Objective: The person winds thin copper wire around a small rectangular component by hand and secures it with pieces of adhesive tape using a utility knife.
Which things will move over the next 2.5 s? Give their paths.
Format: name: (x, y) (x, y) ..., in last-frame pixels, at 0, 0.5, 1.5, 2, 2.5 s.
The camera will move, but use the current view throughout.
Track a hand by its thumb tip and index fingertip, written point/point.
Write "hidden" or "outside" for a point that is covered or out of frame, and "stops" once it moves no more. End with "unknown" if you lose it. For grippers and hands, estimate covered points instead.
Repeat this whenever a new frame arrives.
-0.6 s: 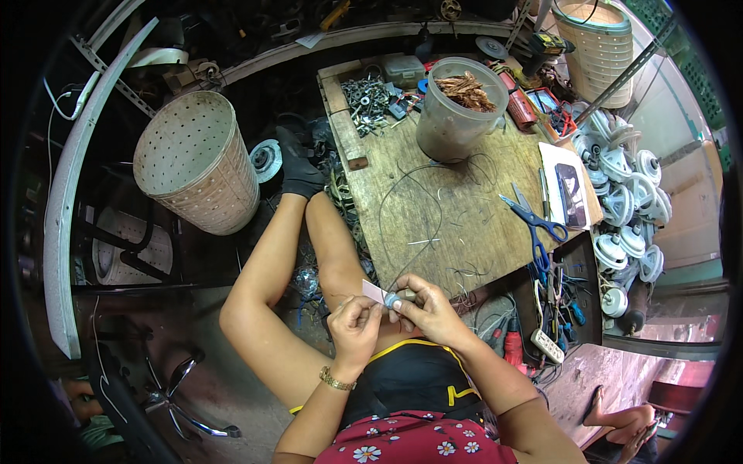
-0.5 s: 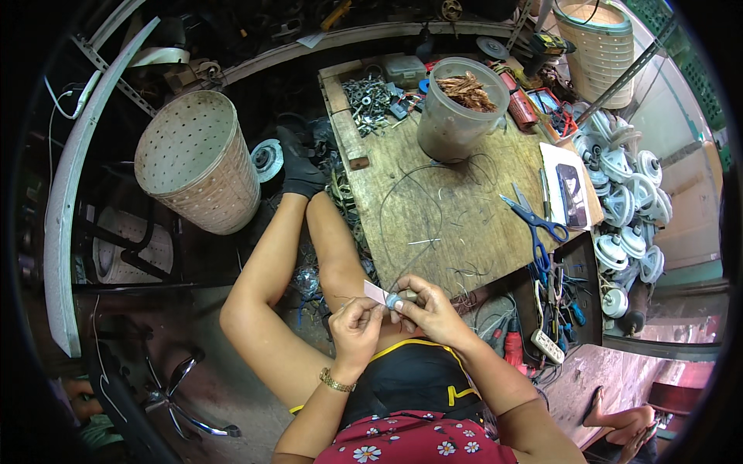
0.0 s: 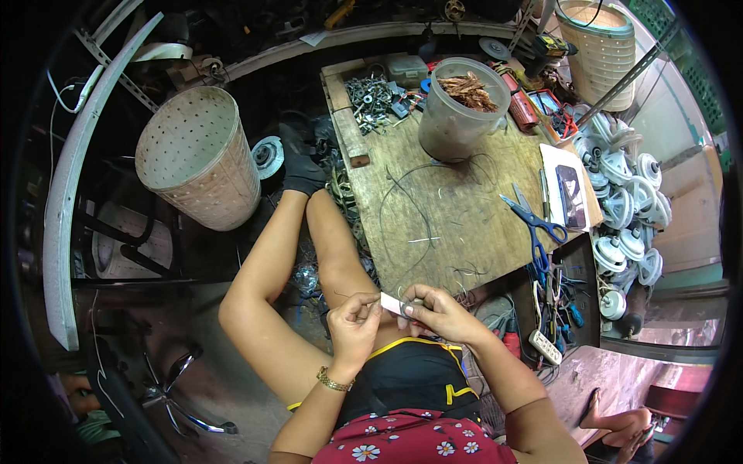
left hand: (379, 304)/(380, 301) (385, 309)/(383, 308) (387, 314)/(386, 313) (391, 319)/(389, 316) (398, 317)/(402, 314)

